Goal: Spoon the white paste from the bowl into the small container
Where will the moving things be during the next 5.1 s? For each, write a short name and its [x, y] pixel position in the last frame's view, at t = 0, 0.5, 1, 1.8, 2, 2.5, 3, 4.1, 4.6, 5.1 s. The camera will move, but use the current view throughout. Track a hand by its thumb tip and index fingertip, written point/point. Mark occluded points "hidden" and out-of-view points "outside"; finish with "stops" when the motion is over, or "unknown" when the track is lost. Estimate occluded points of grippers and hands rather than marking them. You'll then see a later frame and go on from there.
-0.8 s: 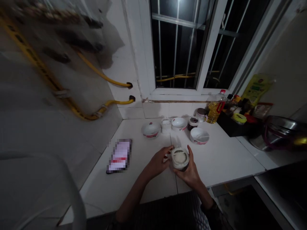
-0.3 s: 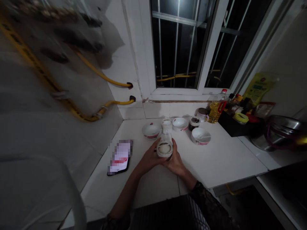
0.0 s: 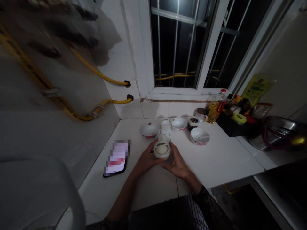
small clear flip-lid container: [162, 151] [158, 146] [157, 145] [158, 148] [158, 148] [157, 147] [158, 149] [157, 152] [156, 154] [157, 149]
white bowl with red pattern: [200, 136] [200, 137] [191, 146] [178, 155] stops
small white spoon: [203, 137] [203, 137] [194, 146] [182, 155] [183, 155] [183, 156] [183, 155] stops
left hand: [163, 158]/[158, 139] [160, 154]/[152, 135] [160, 155]/[151, 135] [143, 142]/[147, 138] [143, 144]/[145, 139] [157, 150]/[152, 136] [154, 141]/[154, 139] [153, 139]/[156, 137] [151, 141]/[155, 142] [156, 137]/[158, 138]
right hand: [163, 164]/[170, 143] [207, 138]/[207, 137] [198, 148]/[196, 145] [186, 157]/[187, 152] [194, 149]/[193, 151] [192, 151]/[192, 147] [189, 153]/[189, 153] [189, 153]/[189, 154] [188, 151]/[191, 157] [192, 151]/[195, 158]

